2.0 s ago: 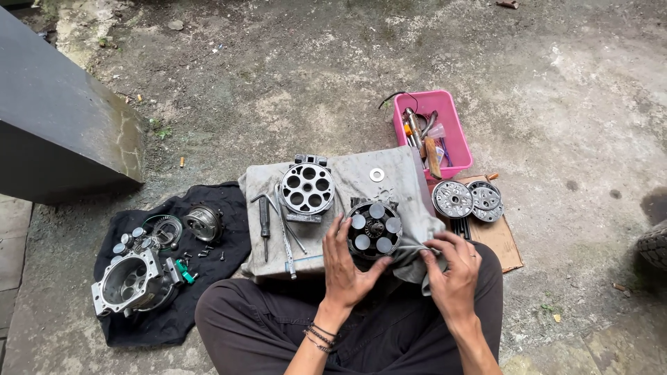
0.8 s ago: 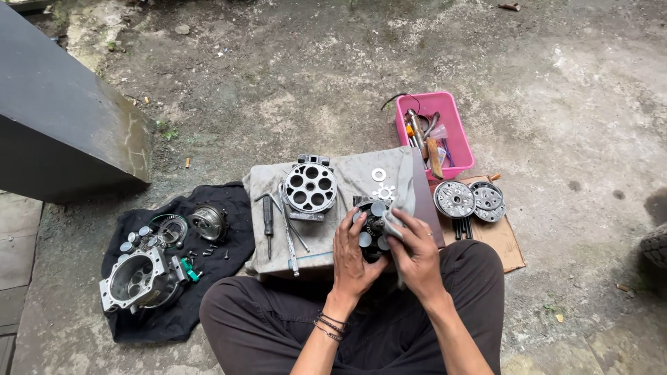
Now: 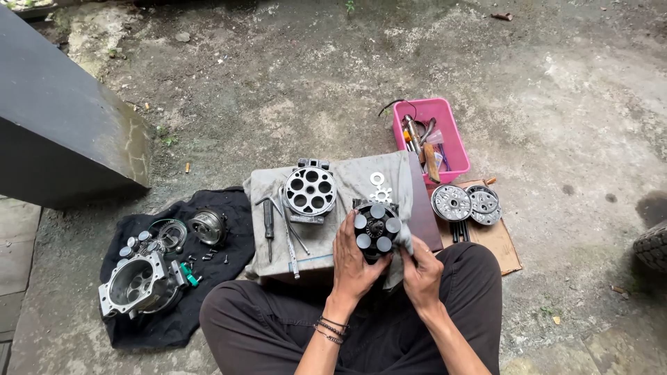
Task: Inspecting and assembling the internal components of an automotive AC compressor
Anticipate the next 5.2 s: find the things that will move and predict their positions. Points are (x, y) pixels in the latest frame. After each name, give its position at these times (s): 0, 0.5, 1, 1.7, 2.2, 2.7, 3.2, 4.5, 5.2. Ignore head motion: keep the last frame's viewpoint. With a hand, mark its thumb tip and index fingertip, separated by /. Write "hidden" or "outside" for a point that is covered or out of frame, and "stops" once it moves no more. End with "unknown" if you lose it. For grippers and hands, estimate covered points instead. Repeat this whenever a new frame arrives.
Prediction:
left hand: (391, 257)/(354, 211) (383, 256)/(353, 212) (386, 256)/(354, 212) (396, 258)/(355, 214) (385, 259)/(354, 215) (389, 257)/(353, 216) (387, 254)/(352, 216) (361, 254)/(348, 215) (381, 249)/(378, 239)
right hand: (400, 246)/(397, 237) (402, 219)/(389, 215) (397, 244)/(396, 222) (416, 227)/(404, 226) (394, 237)/(388, 222) (395, 243)/(397, 226) (381, 264)/(382, 247) (354, 259)/(361, 226) (343, 263)/(349, 226)

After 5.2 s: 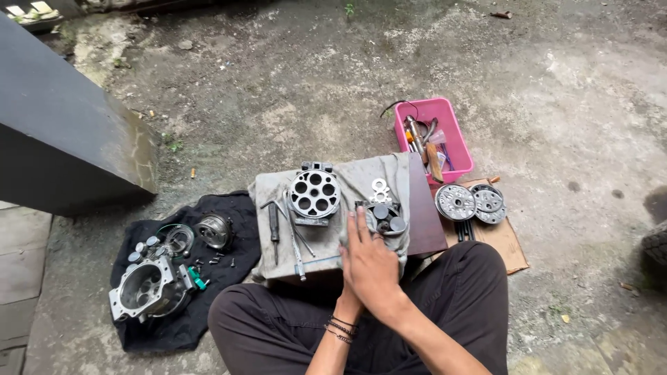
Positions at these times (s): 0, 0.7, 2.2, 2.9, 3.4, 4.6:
flat round metal washer: (378, 184) (378, 184) (378, 184) (380, 174) (385, 179) (391, 239)
left hand: (383, 247)/(379, 238) (379, 252)/(361, 223) (400, 257)/(352, 216) stops
right hand: (346, 262)/(351, 224) (348, 251)/(355, 214) (417, 214)/(430, 200) (385, 177)/(378, 165) (386, 182)/(389, 176) (409, 242)/(399, 248)

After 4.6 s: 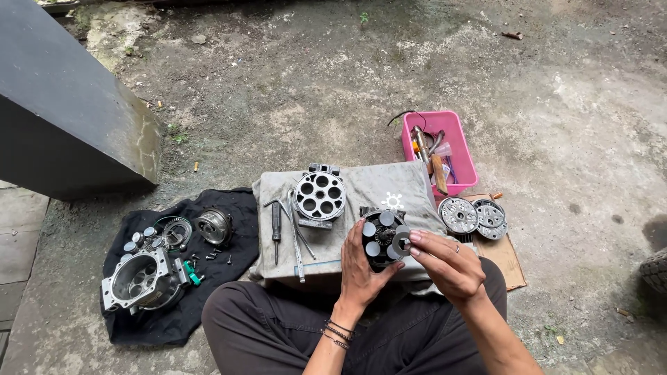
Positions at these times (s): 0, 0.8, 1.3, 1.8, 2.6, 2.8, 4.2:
flat round metal washer: (403, 243) (427, 228) (421, 239) (409, 235) (397, 233) stops
right hand: (419, 247)/(408, 253) (428, 228)/(432, 236) (424, 243)/(426, 250) (411, 239)/(413, 244) (401, 238)/(400, 241) stops

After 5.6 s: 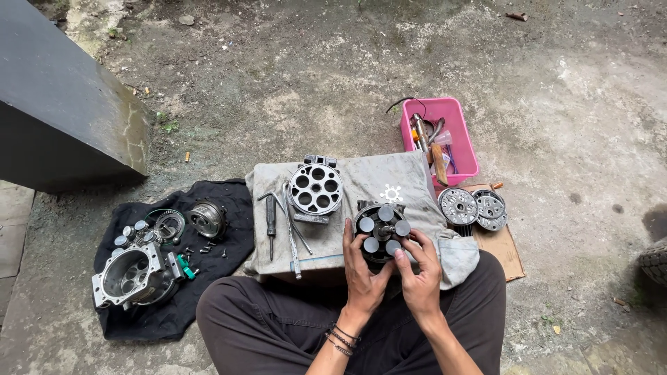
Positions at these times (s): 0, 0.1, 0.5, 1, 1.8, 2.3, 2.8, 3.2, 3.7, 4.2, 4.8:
left hand: (397, 258)/(369, 235) (397, 258)/(370, 236) (391, 258)/(372, 233) (393, 259)/(361, 236) (393, 257)/(360, 239) (389, 255)/(361, 239) (384, 257)/(360, 237) (386, 256)/(361, 237) (393, 258)/(361, 237) stops
right hand: (396, 254)/(398, 241) (393, 252)/(394, 239) (392, 251)/(392, 233) (390, 253)/(396, 232) (384, 255)/(398, 235) (379, 257)/(394, 234) (379, 257)/(394, 234) (378, 257)/(397, 233) (389, 261)/(398, 238) (428, 256)/(445, 235) (431, 215)/(440, 214)

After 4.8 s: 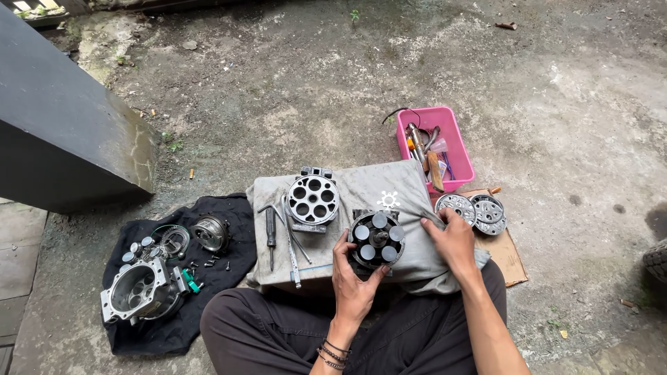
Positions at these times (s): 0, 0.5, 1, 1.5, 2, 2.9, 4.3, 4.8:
left hand: (389, 267)/(357, 249) (388, 267)/(357, 249) (388, 269)/(352, 244) (387, 269)/(351, 242) (363, 260)/(340, 223) (361, 242)/(356, 216) stops
right hand: (425, 222)/(434, 221) (419, 214)/(435, 207) (388, 205)/(395, 188) (391, 205)/(398, 192) (399, 199)/(405, 191) (397, 200)/(398, 193) stops

